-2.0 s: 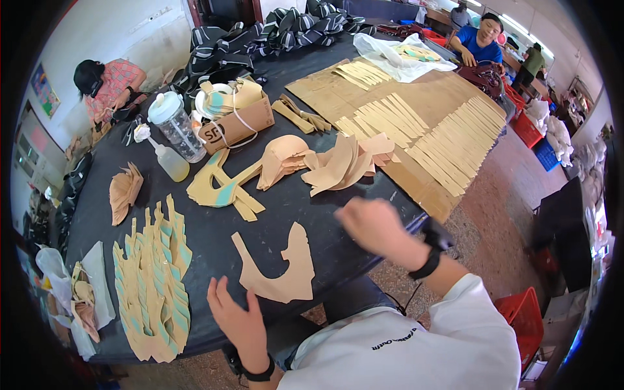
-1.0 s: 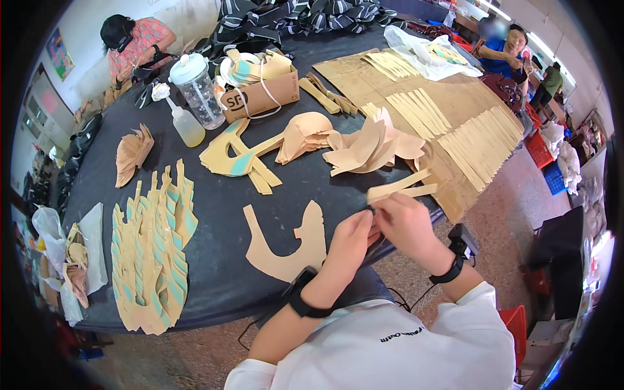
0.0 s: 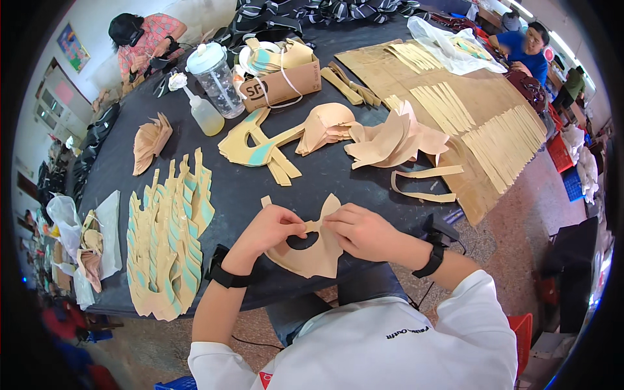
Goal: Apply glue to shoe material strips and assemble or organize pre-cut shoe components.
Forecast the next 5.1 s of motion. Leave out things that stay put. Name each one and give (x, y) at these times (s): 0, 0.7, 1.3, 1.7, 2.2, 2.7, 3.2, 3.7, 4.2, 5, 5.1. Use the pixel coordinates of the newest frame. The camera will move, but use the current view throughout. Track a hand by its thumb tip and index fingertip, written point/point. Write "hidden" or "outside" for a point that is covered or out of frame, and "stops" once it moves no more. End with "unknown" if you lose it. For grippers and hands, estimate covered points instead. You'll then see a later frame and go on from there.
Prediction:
tan U-shaped shoe upper piece: (314, 260) (315, 262) (313, 261) (313, 260) (315, 258) (317, 252) (293, 282) (291, 285) (294, 287) stops
narrow tan strip: (308, 227) (301, 256) (310, 230) (309, 230) (289, 230) (278, 230) (265, 243) (280, 251) (288, 265) stops
pinkish curved heel piece: hidden hidden hidden hidden (384, 138) (378, 134) (318, 181) stops
left hand: (304, 227)/(303, 228) (309, 244)/(315, 244) (308, 229)/(305, 234) (307, 228)/(304, 234) (275, 249)/(267, 232) (314, 272)/(318, 256) (262, 287)/(278, 278) (281, 220)/(275, 216) (288, 227)/(285, 228) stops
right hand: (341, 234)/(331, 225) (329, 246)/(323, 236) (336, 241)/(328, 230) (334, 243)/(323, 230) (331, 229)/(322, 225) (359, 153)/(358, 149) (313, 203)/(315, 199) (319, 219)/(315, 212) (323, 225)/(314, 217) (331, 223)/(303, 199) (332, 222)/(303, 192)

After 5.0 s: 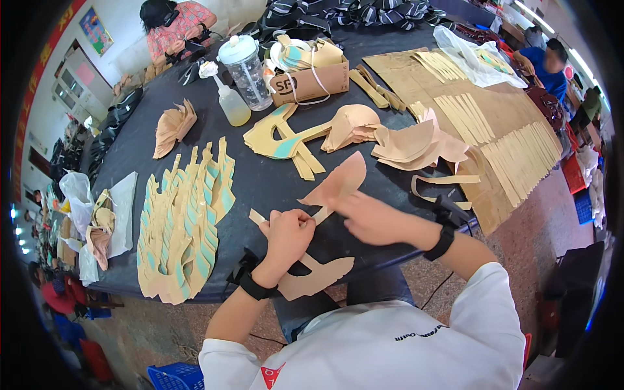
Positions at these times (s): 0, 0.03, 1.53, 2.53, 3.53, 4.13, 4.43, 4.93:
tan U-shaped shoe upper piece: (310, 282) (310, 282) (270, 144) (260, 139) stops
tan U-shaped shoe upper piece: hidden hidden hidden (218, 205) (316, 256) (287, 248) stops
narrow tan strip: (306, 260) (306, 261) (303, 163) (299, 160) (299, 160) hidden hidden hidden
narrow tan strip: (429, 199) (429, 199) hidden hidden (418, 193) (359, 205) (352, 230) (340, 250)
narrow tan strip: (449, 179) (449, 179) (449, 179) (449, 179) (449, 179) (413, 196) (403, 198) (403, 198)
pinkish curved heel piece: (340, 181) (340, 180) (348, 131) (347, 125) stops
left hand: (309, 219)/(306, 223) (309, 220)/(306, 223) (269, 122)/(260, 111) (215, 179)/(215, 178) (287, 255)/(272, 239) (353, 239)/(351, 224) (350, 236)/(340, 222) (323, 241)/(331, 227)
right hand: (350, 221)/(325, 195) (352, 220)/(326, 188) (356, 111)/(348, 104) (237, 206)/(230, 198) (419, 187)/(433, 187) (372, 217)/(362, 201) (365, 214)/(362, 198) (345, 244)/(340, 241)

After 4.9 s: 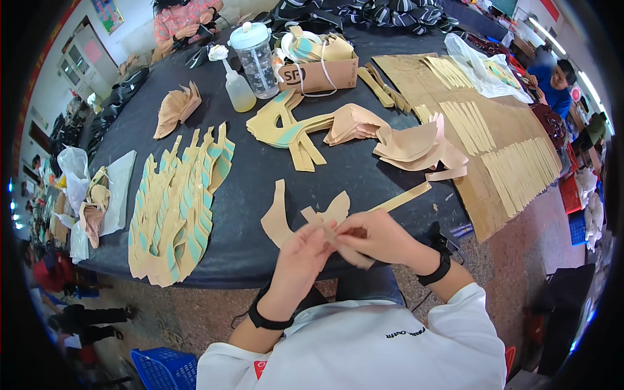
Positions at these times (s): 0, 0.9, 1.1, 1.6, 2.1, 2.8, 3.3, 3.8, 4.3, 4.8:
tan U-shaped shoe upper piece: (281, 232) (313, 249) stops
narrow tan strip: (336, 242) (314, 218) (314, 218) (312, 219) (284, 213) (296, 221) (297, 217) stops
pinkish curved heel piece: hidden hidden hidden hidden (409, 144) (421, 139) (335, 174) (340, 167) (341, 163) (338, 153)
left hand: (321, 231)/(329, 219) (314, 218)/(308, 224) (314, 218)/(308, 224) (314, 219)/(308, 225) (245, 209)/(232, 209) (289, 198)/(286, 184) (303, 193)/(303, 198) stops
right hand: (341, 237)/(337, 234) (338, 239)/(328, 229) (339, 239)/(328, 229) (333, 232)/(325, 223) (335, 209)/(340, 208) (393, 138)/(397, 133) (319, 192)/(316, 183) (326, 200)/(323, 191) (331, 191)/(329, 182) (325, 181)/(334, 177)

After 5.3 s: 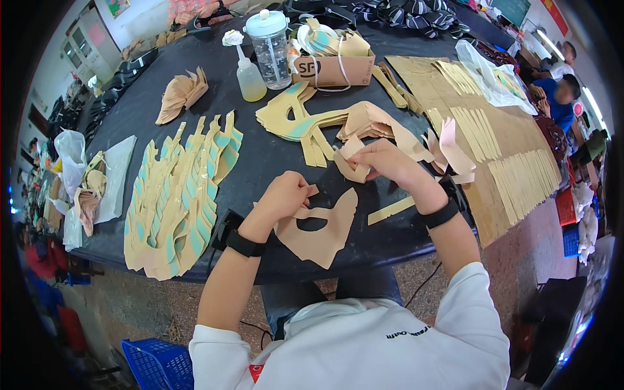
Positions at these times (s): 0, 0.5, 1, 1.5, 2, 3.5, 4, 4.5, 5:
tan U-shaped shoe upper piece: (320, 245) (318, 244) (319, 244) (321, 244) (320, 244) (319, 247) (299, 230) (278, 168) (276, 124)
narrow tan strip: (308, 213) (309, 213) (307, 214) (308, 213) (309, 213) (316, 212) (295, 207) (312, 169) (294, 161)
pinkish curved heel piece: (351, 164) (349, 169) (349, 169) (349, 169) (352, 155) (350, 162) (350, 162) (367, 128) (362, 124)
pinkish curved heel piece: (353, 152) (442, 91) (454, 149) (454, 149) (454, 149) (454, 149) (454, 149) hidden hidden
pinkish curved heel piece: hidden (351, 165) (355, 163) (428, 91) (425, 135) stops
left hand: (309, 188)/(305, 195) (307, 189)/(305, 194) (309, 188)/(307, 193) (309, 188)/(308, 193) (311, 187)/(307, 193) (318, 194)/(310, 201) (341, 239)/(338, 230) (283, 164)/(298, 147) (277, 109)/(285, 99)
right hand: (352, 159)/(350, 165) (425, 102)/(430, 109) (362, 152)/(376, 151) (416, 108)/(433, 79) (347, 168)/(349, 160) (337, 209)/(329, 194) (350, 197)/(337, 183) (372, 119)/(359, 111) (358, 105)/(358, 101)

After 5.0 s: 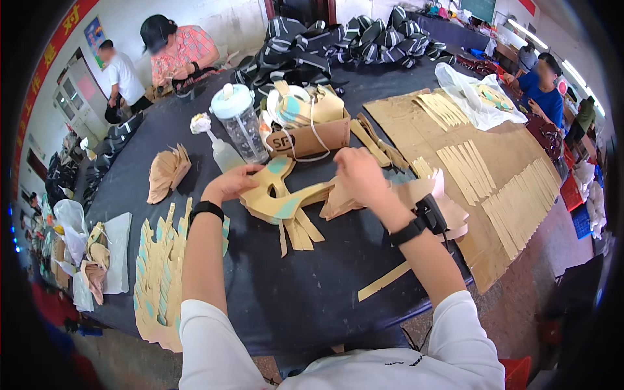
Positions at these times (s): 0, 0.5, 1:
pinkish curved heel piece: (343, 195) (353, 186) (353, 186)
right hand: (338, 173)/(338, 168) (295, 219)/(295, 213) (288, 229)/(299, 218)

